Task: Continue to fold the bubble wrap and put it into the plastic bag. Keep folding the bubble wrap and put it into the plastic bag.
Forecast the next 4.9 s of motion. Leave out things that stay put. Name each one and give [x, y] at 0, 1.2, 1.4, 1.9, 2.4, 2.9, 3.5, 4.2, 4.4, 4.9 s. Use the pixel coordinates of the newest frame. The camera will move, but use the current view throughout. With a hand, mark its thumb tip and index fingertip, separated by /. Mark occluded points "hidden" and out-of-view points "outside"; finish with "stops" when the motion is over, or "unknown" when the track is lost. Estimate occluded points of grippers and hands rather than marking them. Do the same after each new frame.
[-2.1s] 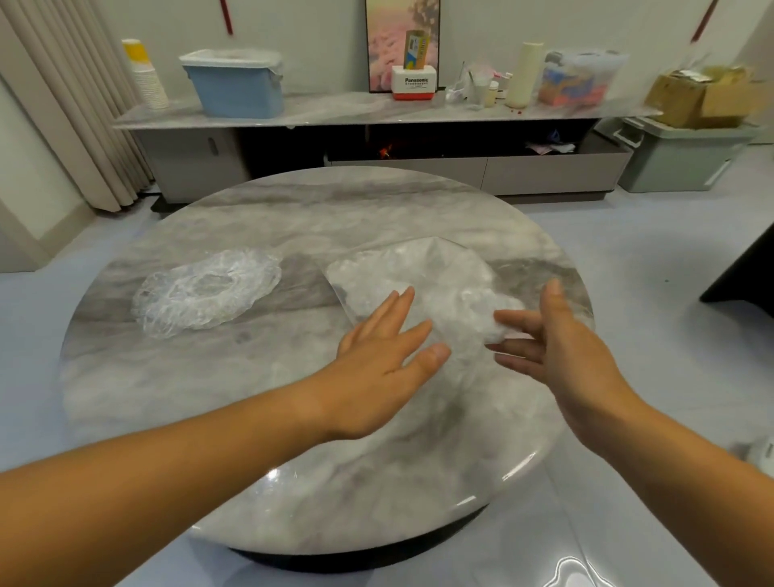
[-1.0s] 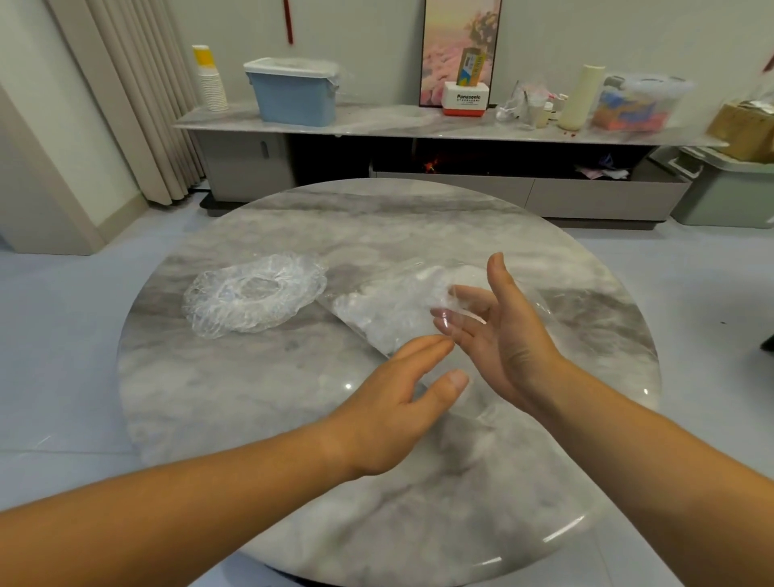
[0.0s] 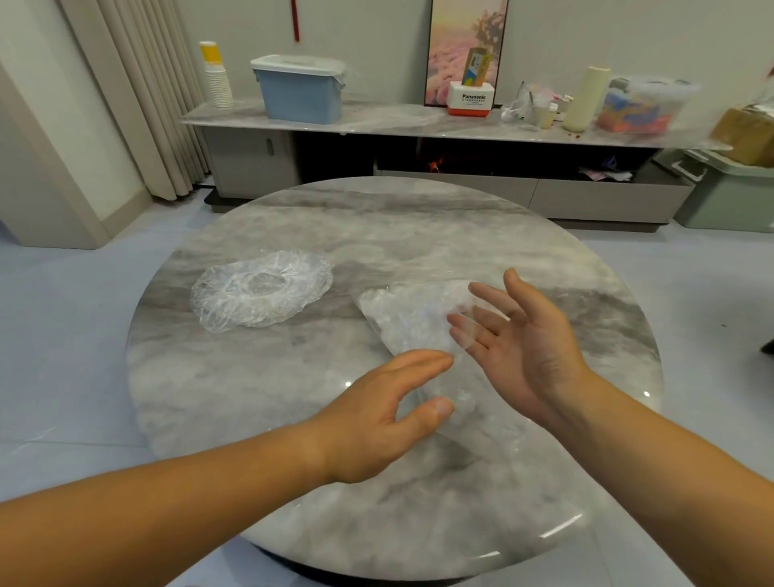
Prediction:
clear plastic bag: [453, 339] [493, 346] stops
clear crinkled plastic wrap: [262, 289] [262, 289] [262, 289] [262, 289] [318, 400] [359, 408] [365, 421] [365, 436] [355, 439] [339, 462]
left hand: [448, 399]/[451, 355] [448, 373]/[460, 346] [307, 339]/[310, 326] [241, 359]/[229, 363] [331, 519]/[355, 477] [325, 501]/[328, 456] [325, 434]/[305, 432] [328, 431]/[315, 383] [329, 433]/[315, 385] [345, 428]/[307, 416]
right hand: [502, 272]/[467, 289] [515, 341]/[480, 356] [372, 417]/[345, 414] [389, 435]/[392, 401] [364, 500]/[349, 486] [388, 495]/[371, 466] [381, 459]/[377, 458] [366, 396]/[365, 384] [353, 430]/[347, 411] [357, 546]/[343, 517]

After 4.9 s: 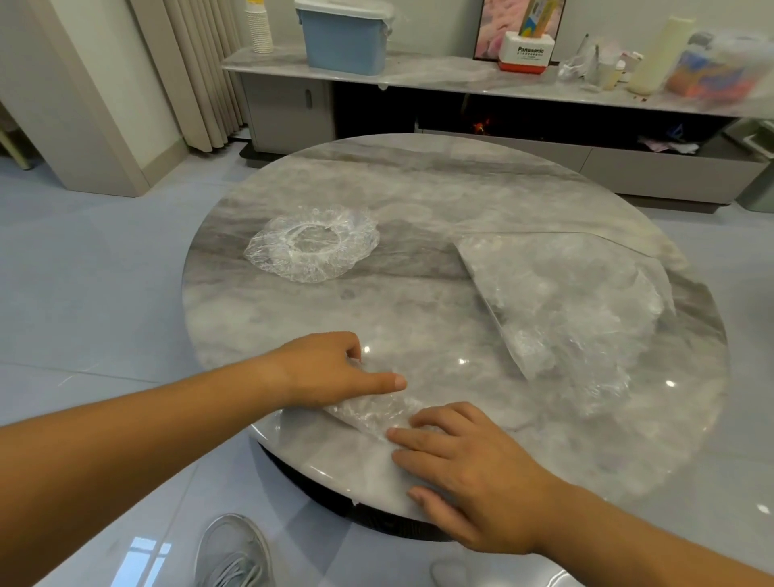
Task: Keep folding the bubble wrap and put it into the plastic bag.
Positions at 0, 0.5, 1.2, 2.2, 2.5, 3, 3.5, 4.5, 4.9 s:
clear crinkled plastic wrap: [387, 414] [386, 408] [416, 420] [419, 433] [417, 403] [433, 410] [419, 421] [667, 334] [603, 340]
left hand: [405, 380]/[361, 367] [371, 380]/[332, 381] [410, 372]/[414, 401] [447, 413]/[437, 380] [430, 402]/[416, 393] [443, 416]/[455, 408] [429, 352]/[444, 396] [593, 295]/[612, 311] [617, 361]/[575, 310]
right hand: [415, 491]/[398, 464] [422, 492]/[400, 427] [424, 505]/[406, 449] [454, 529]/[440, 477] [467, 488]/[452, 433] [487, 363]/[453, 362] [446, 481]/[432, 394] outside/[696, 330] [725, 311]/[603, 329]

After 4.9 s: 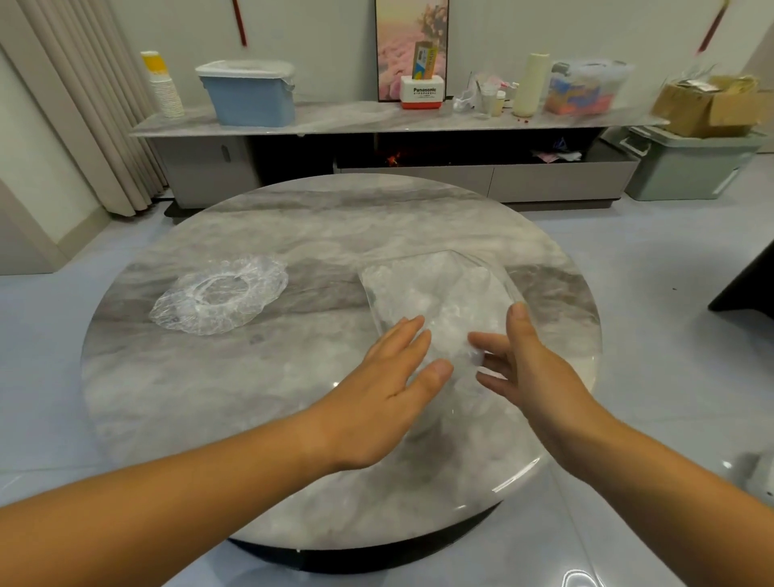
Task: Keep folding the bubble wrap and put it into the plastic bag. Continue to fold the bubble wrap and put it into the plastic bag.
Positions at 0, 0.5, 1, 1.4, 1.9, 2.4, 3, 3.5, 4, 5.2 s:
clear plastic bag: [447, 315] [435, 315] [420, 315] [413, 315] [415, 312] [426, 315] stops
clear crinkled plastic wrap: [466, 343] [407, 310] [381, 299] [375, 297] hidden hidden hidden hidden hidden hidden
clear crinkled plastic wrap: [220, 294] [220, 294] [220, 294] [220, 294] [220, 294] [220, 294] [220, 294] [284, 386] [303, 386] [303, 410]
left hand: [447, 362]/[432, 321] [417, 363]/[410, 317] [395, 372]/[394, 328] [388, 380]/[389, 332] [400, 372]/[396, 323] [298, 340]/[307, 327] [221, 344]/[214, 327] [281, 498]/[313, 446] [281, 474]/[289, 417] [273, 423]/[249, 370]
right hand: [516, 305]/[461, 333] [446, 249]/[406, 284] [407, 253]/[393, 277] [420, 240]/[385, 284] [429, 281]/[406, 293] [330, 380]/[319, 391] [316, 434]/[315, 416] [322, 490]/[316, 465] [333, 446]/[321, 419] [299, 366]/[319, 341]

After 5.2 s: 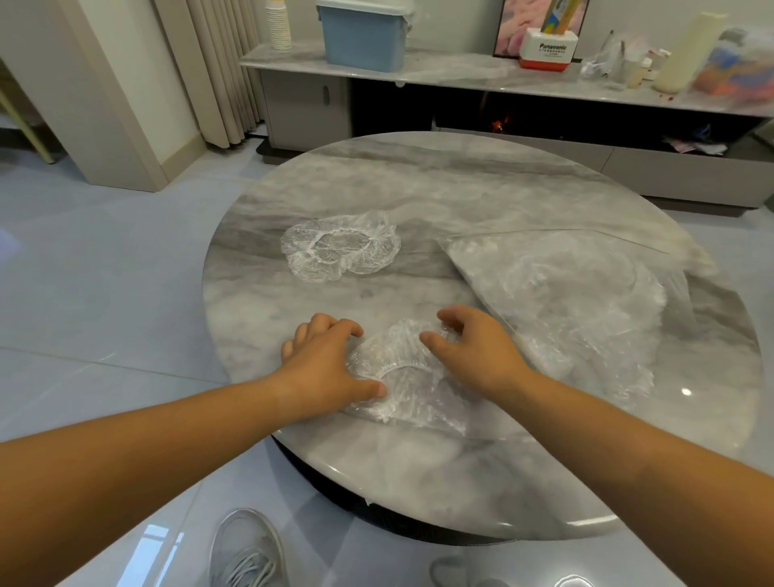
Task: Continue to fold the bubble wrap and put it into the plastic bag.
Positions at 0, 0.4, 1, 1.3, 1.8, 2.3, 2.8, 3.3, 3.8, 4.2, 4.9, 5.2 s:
clear crinkled plastic wrap: [405, 375] [403, 391] [401, 411] [394, 411] [421, 412] [442, 416] [435, 421] [441, 404] [429, 418] [442, 373] [734, 353] [611, 325]
left hand: [388, 384]/[364, 325] [387, 384]/[366, 327] [390, 383]/[353, 366] [381, 393]/[340, 386] [421, 379]/[411, 386] [414, 398]/[432, 378] [442, 408]/[426, 388] [439, 406]/[453, 391] [429, 349]/[445, 395] [438, 375]/[450, 340] [664, 348]/[653, 349] [635, 367]/[588, 308]
right hand: [420, 331]/[437, 309] [415, 367]/[414, 369] [423, 477]/[409, 449] [423, 474]/[404, 417] [425, 475]/[406, 442] [452, 486]/[444, 453] [469, 488]/[453, 435] [490, 360]/[453, 372] [453, 484]/[435, 405] [488, 423]/[464, 386] outside/[720, 354] [725, 288]/[610, 303]

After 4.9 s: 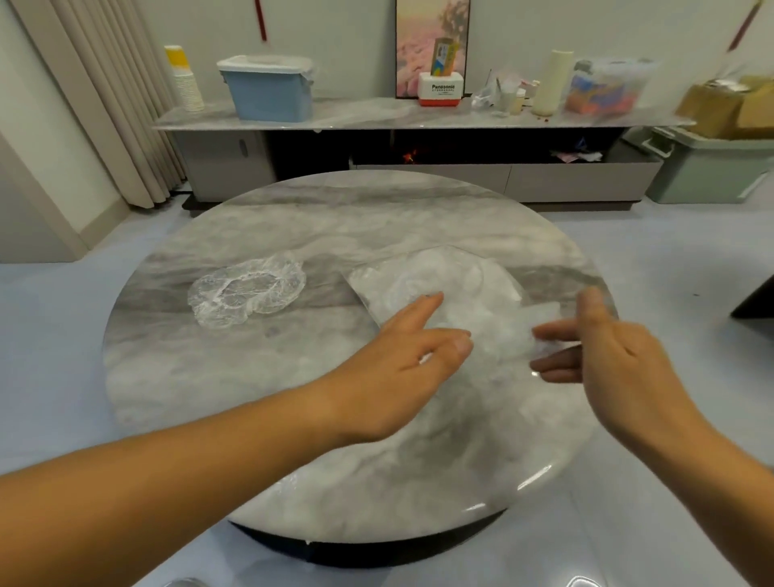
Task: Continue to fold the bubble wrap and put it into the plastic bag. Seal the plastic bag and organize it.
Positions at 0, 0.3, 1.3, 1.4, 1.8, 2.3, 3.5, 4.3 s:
clear plastic bag: [445, 309] [439, 308] [404, 308] [405, 308] [402, 308] [413, 302] stops
clear crinkled plastic wrap: [532, 333] [455, 325] [386, 292] [389, 292] hidden hidden hidden hidden
clear crinkled plastic wrap: [247, 290] [247, 290] [247, 290] [247, 290] [247, 290] [247, 290] [315, 379] [318, 393]
left hand: [466, 339]/[479, 340] [456, 358]/[435, 314] [405, 354]/[404, 316] [408, 356]/[405, 318] [409, 360]/[405, 323] [313, 321]/[316, 322] [306, 491]/[326, 435] [267, 485]/[290, 457]
right hand: [594, 285]/[533, 335] [517, 281]/[457, 306] [434, 229]/[417, 252] [440, 235]/[422, 255] [451, 219]/[421, 250] [388, 319]/[368, 334] [322, 487]/[318, 468] [341, 447]/[331, 420]

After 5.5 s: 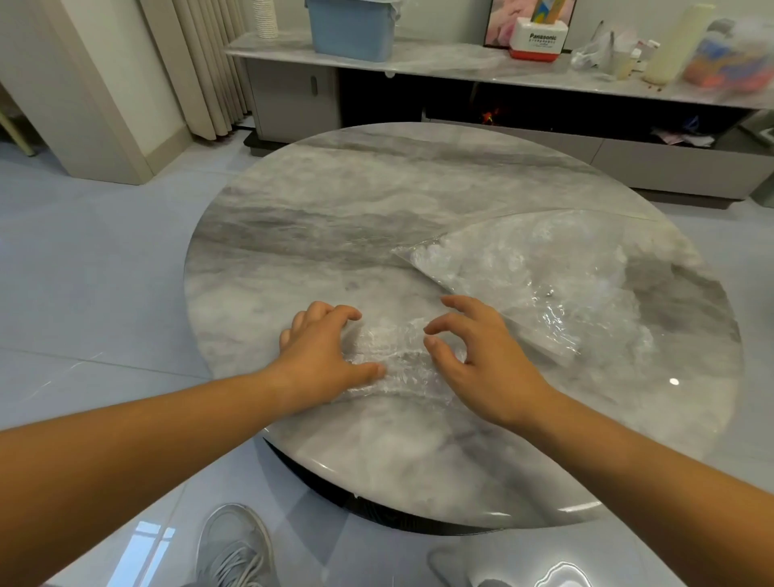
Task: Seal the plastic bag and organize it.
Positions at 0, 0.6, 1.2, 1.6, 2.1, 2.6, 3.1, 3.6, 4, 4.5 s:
clear crinkled plastic wrap: [399, 363] [388, 377] [383, 395] [376, 389] [381, 396] [422, 402] [426, 412] [440, 378] [436, 399] [434, 408]
left hand: [389, 365]/[365, 312] [388, 368]/[366, 330] [381, 370]/[349, 363] [363, 365]/[336, 365] [392, 363]/[366, 374] [416, 374]/[429, 370] [440, 406]/[426, 371] [444, 387]/[452, 379] [437, 406]/[460, 413] [451, 382]/[452, 390]
right hand: [427, 336]/[422, 335] [405, 364]/[404, 375] [400, 475]/[401, 407] [405, 455]/[399, 418] [388, 461]/[380, 426] [433, 469]/[417, 430] [454, 485]/[439, 450] [513, 353]/[473, 368] [487, 402]/[452, 374] [468, 462]/[451, 391]

